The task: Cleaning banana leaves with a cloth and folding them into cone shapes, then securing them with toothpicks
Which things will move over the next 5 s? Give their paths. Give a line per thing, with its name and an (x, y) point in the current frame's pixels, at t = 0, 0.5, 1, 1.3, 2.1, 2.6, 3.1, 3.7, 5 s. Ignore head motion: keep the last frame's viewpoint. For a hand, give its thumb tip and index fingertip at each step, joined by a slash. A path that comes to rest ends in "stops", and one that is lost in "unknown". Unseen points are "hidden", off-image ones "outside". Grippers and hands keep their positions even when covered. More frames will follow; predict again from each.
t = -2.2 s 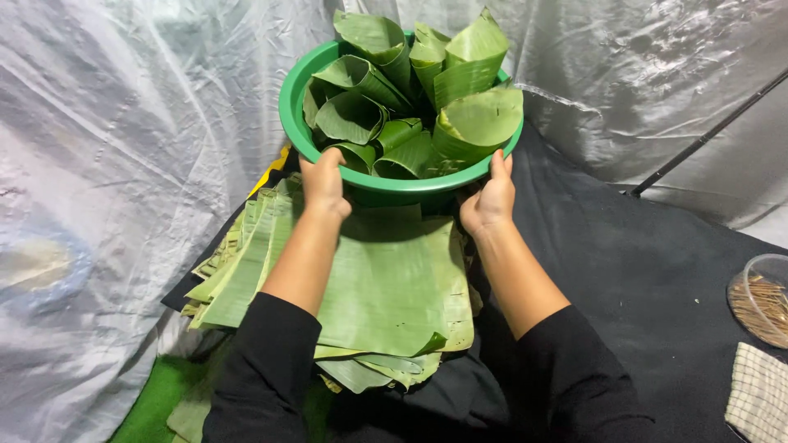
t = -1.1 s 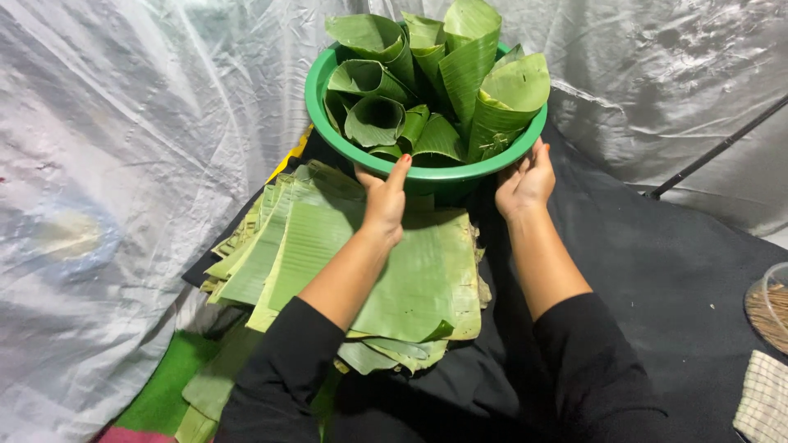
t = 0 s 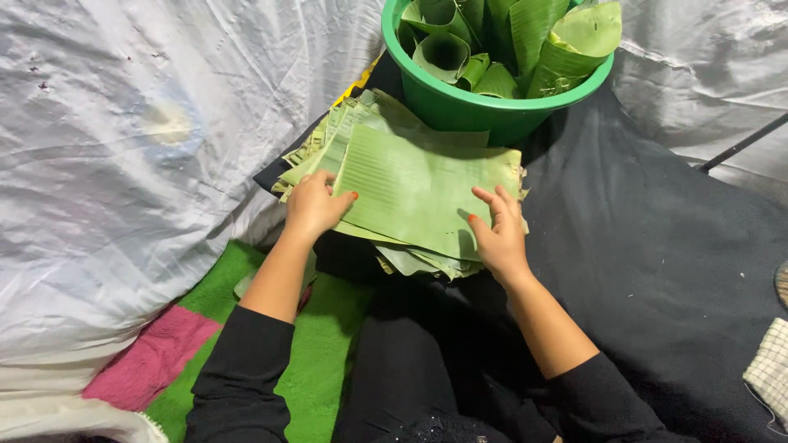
small rectangular banana leaf sheet: (416, 193) (418, 196) (423, 196) (433, 191) (560, 213) (655, 269) (684, 301) (657, 296) (661, 295)
white checkered cloth: (771, 367) (771, 367) (771, 367) (771, 367) (771, 367) (771, 367) (771, 367) (771, 367) outside
left hand: (354, 200)/(333, 184) (360, 204)/(335, 191) (349, 202)/(345, 175) (350, 194)/(353, 168) (451, 205)/(453, 176) (550, 240)/(557, 207) (590, 265)/(601, 233) (572, 273)/(577, 255) (577, 279)/(583, 268)
right hand: (469, 220)/(474, 189) (477, 227)/(482, 197) (490, 226)/(494, 186) (502, 224)/(510, 181) (625, 267)/(647, 222) (718, 327)/(759, 286) (756, 356)/outside (714, 363)/(719, 326) (785, 391)/outside

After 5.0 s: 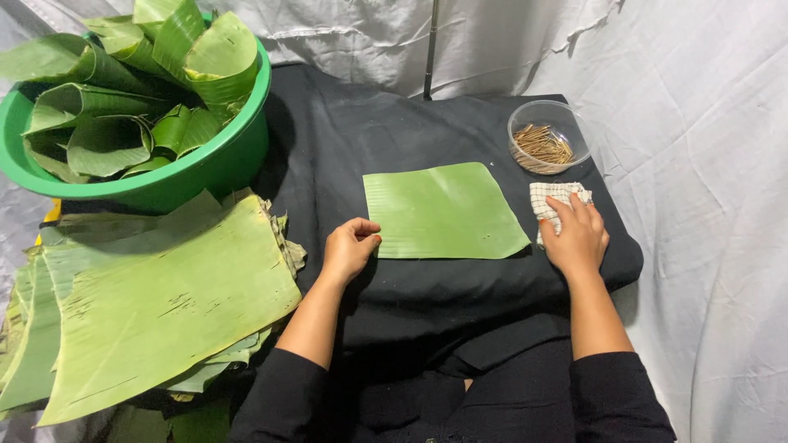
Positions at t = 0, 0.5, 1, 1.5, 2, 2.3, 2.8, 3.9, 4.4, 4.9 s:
white checkered cloth: (558, 208) (591, 190) (439, 214) (437, 213) (482, 207) (487, 205) (427, 202) (420, 195) (475, 175) (446, 181)
right hand: (545, 223)/(547, 202) (590, 198)/(596, 178) (426, 238)/(419, 214) (423, 237)/(417, 214) (468, 226)/(463, 204) (472, 224)/(469, 203) (413, 222)/(408, 202) (403, 213)/(399, 194) (461, 188)/(459, 170) (429, 192)/(426, 174)

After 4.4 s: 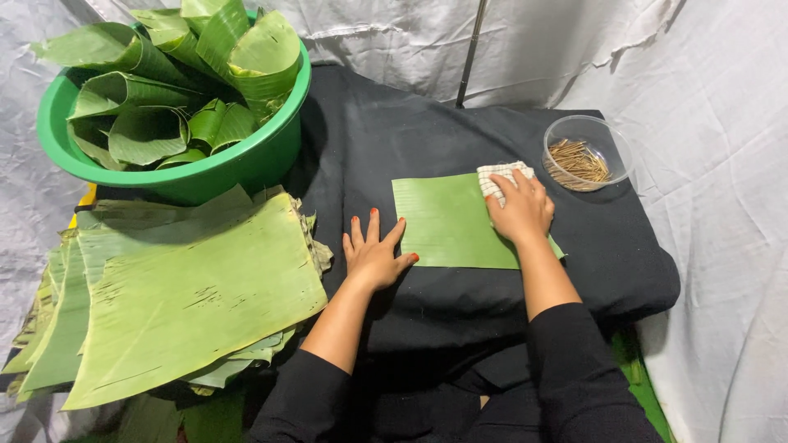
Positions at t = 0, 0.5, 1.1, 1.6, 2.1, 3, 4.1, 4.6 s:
white checkered cloth: (508, 186) (478, 189) (500, 188) (453, 204) (489, 210) (452, 226) (453, 219) (510, 198)
right hand: (492, 198)/(491, 179) (460, 200)/(458, 182) (483, 198)/(479, 181) (434, 219)/(428, 201) (472, 228)/(467, 206) (435, 250)/(430, 226) (434, 239)/(428, 219) (490, 209)/(489, 190)

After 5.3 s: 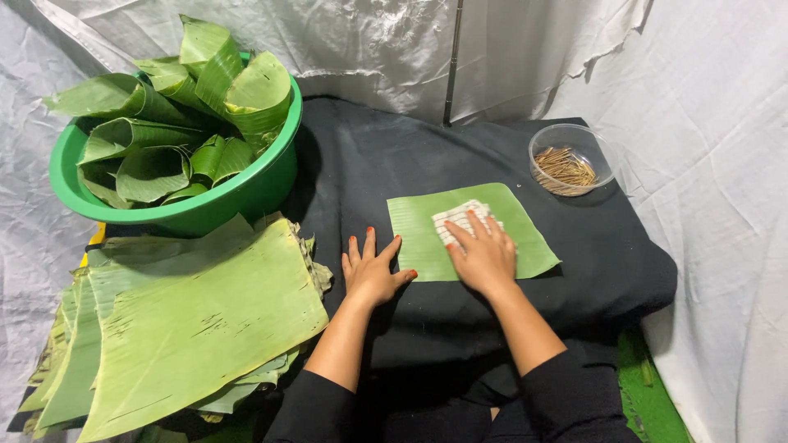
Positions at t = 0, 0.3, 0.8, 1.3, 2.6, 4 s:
white checkered cloth: (467, 228) (511, 230) (467, 232) (473, 245) (410, 235) (420, 229)
left hand: (411, 273)/(397, 238) (412, 271)/(398, 238) (416, 270)/(400, 237) (418, 272)/(402, 239) (447, 247)/(437, 226) (460, 242)/(454, 223)
right hand: (452, 246)/(446, 226) (495, 242)/(498, 218) (446, 250)/(445, 226) (539, 255)/(533, 234) stops

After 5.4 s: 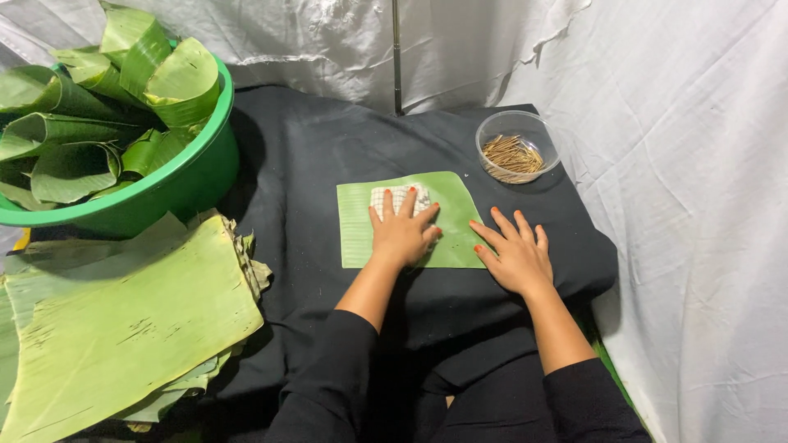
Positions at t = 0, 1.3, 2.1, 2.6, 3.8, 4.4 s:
white checkered cloth: (401, 213) (361, 223) (394, 221) (353, 225) (352, 225) (374, 210)
left hand: (437, 228)/(436, 208) (400, 238)/(394, 216) (432, 241)/(428, 218) (395, 239)/(388, 216) (398, 228)/(385, 211) (410, 220)/(407, 203)

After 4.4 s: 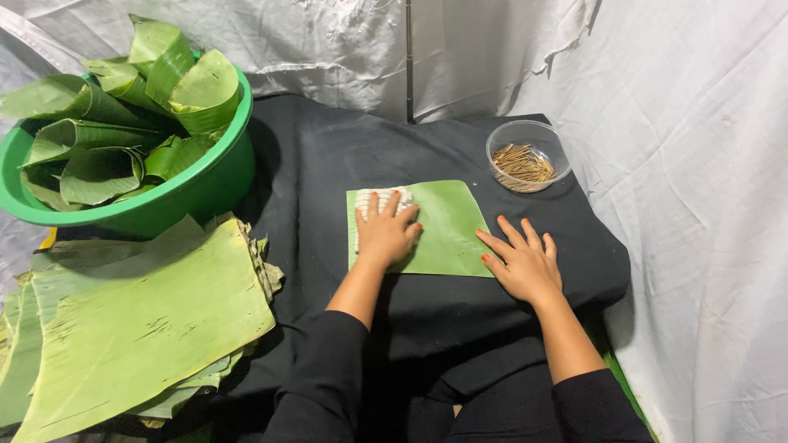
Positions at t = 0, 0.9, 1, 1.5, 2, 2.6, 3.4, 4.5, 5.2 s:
white checkered cloth: (383, 215) (407, 227) (402, 227) (368, 229) (321, 230) stops
left hand: (419, 225)/(415, 209) (449, 246)/(444, 225) (444, 245)/(438, 224) (406, 243)/(400, 222) (351, 243)/(348, 225) (377, 263)/(367, 233) (376, 276)/(372, 249) (374, 248)/(382, 241) (367, 241)/(368, 241)
right hand: (487, 256)/(480, 235) (486, 256)/(481, 235) (486, 255)/(480, 235) (486, 255)/(481, 235) (490, 254)/(485, 233) (500, 252)/(493, 229) (500, 251)/(495, 228) (499, 252)/(493, 228) (484, 263)/(487, 232)

